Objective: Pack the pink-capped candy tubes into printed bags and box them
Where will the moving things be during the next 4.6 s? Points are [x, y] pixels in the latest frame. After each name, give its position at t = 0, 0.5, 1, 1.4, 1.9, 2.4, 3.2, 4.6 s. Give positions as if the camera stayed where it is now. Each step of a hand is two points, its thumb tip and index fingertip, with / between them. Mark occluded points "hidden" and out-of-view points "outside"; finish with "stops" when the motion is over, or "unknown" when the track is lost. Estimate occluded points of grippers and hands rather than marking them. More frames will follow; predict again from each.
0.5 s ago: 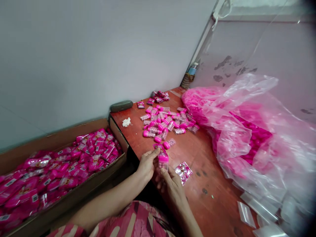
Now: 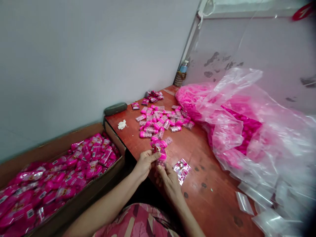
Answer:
pink printed bag: [159, 147] [162, 150] [161, 156] hidden hidden hidden hidden hidden
pink printed bag: hidden hidden hidden hidden hidden [180, 169] [186, 163] [142, 168]
left hand: [161, 154]/[161, 156] [166, 159]/[166, 165] [166, 164]/[165, 171] [115, 136]/[120, 133] [123, 127]/[124, 126] [160, 164]/[159, 163] [185, 170]/[184, 156] [144, 163]/[145, 170]
right hand: [159, 166]/[157, 169] [162, 166]/[162, 169] [166, 164]/[167, 164] [164, 165]/[162, 167] unknown

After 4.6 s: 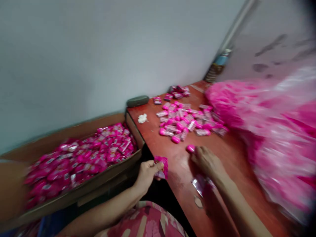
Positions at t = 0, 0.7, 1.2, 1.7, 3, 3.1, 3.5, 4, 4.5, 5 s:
pink printed bag: [161, 167] [161, 168] [161, 159] [177, 163] [187, 165] [187, 165] [184, 162] [159, 147] hidden hidden
pink-capped candy tube: [193, 149] [188, 160] [183, 172] [184, 178] [188, 177] [188, 178] [185, 177] [160, 148] hidden hidden
left hand: [164, 162]/[163, 169] [158, 170]/[162, 174] [163, 155]/[164, 159] [179, 160]/[178, 164] [192, 173]/[190, 179] [193, 174]/[189, 178] [189, 170]/[186, 175] [160, 154]/[164, 155] [208, 185]/[215, 177] [214, 183]/[220, 176]

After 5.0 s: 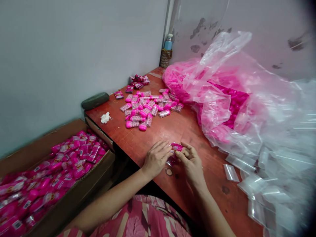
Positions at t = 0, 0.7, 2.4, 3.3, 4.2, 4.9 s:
pink printed bag: [175, 149] [158, 144] [145, 137] [148, 135] [152, 136] [153, 140]
pink-capped candy tube: [149, 120] [149, 120] [152, 150] stops
left hand: [172, 153]/[175, 145] [157, 148]/[157, 151] [146, 137]/[148, 143] [150, 140]/[151, 146] [155, 143]/[156, 148] [156, 147]/[156, 153]
right hand: [178, 151]/[181, 143] [161, 143]/[165, 138] [153, 153]/[150, 154] [152, 153]/[151, 153] [156, 153]/[154, 154] [157, 153]/[156, 154]

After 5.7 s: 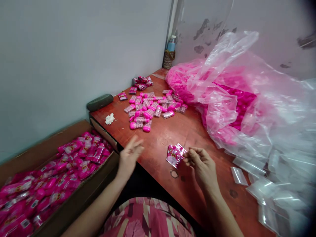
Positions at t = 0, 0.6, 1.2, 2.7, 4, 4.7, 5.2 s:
pink printed bag: [178, 153] [180, 149] [145, 147] [150, 137] hidden hidden hidden
pink-capped candy tube: [147, 127] [147, 127] [147, 127] [155, 149] hidden hidden hidden
pink printed bag: hidden hidden hidden hidden [179, 153] [176, 144] [151, 146]
left hand: [140, 146]/[137, 136] [180, 154]/[187, 148] [148, 145]/[147, 149] [155, 141]/[154, 146] [175, 155]/[175, 144] [173, 149]/[172, 140] [151, 142]/[151, 146]
right hand: [191, 151]/[190, 150] [186, 153]/[187, 148] [153, 128]/[148, 127] [155, 155]/[161, 148] [192, 151]/[191, 154] [179, 147]/[183, 141] [157, 122]/[150, 120]

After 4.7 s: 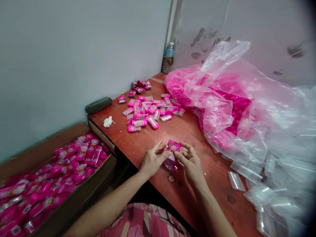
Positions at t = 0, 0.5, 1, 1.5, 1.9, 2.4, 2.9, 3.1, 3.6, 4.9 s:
pink printed bag: [173, 147] [148, 150] [141, 143] [153, 142] [157, 141] [152, 140] [97, 141] hidden hidden hidden
pink-capped candy tube: [153, 122] [149, 120] [159, 140] [158, 153] [161, 153] [157, 152] [98, 141] hidden hidden hidden
pink printed bag: hidden hidden hidden hidden hidden hidden [170, 159] [173, 158] [179, 155] [144, 141]
left hand: [170, 153]/[169, 144] [148, 146]/[148, 150] [138, 139]/[139, 141] [152, 142]/[154, 150] [160, 146]/[160, 153] [157, 145]/[158, 149] [101, 147]/[114, 140] [158, 153]/[158, 144] [176, 157]/[180, 153] [142, 137]/[143, 139]
right hand: [175, 151]/[179, 144] [154, 125]/[148, 123] [158, 144]/[160, 148] [157, 157]/[156, 161] [158, 157]/[159, 161] [162, 158]/[163, 150] [175, 150]/[174, 153] [184, 152]/[183, 155] [185, 156]/[186, 152] [165, 137]/[163, 135]

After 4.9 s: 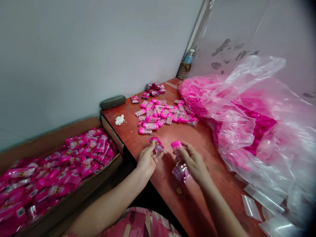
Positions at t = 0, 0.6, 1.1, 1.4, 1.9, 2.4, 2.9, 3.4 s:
pink printed bag: [157, 145] [168, 148] [170, 148] [165, 144] [159, 146] [163, 153] hidden hidden
pink-capped candy tube: [177, 149] [172, 163] [173, 163] [168, 159] [165, 159] [166, 160] hidden hidden
left hand: [155, 142]/[155, 144] [167, 145]/[168, 153] [176, 156]/[174, 163] [169, 151]/[168, 157] [162, 150]/[165, 154] [171, 162]/[172, 166] [149, 150]/[148, 141] [187, 168]/[192, 165]
right hand: [180, 146]/[176, 143] [175, 162]/[179, 154] [176, 160]/[179, 151] [173, 165]/[177, 155] [168, 167]/[169, 162] [169, 166]/[170, 162] [202, 166]/[201, 165] [202, 172]/[200, 168]

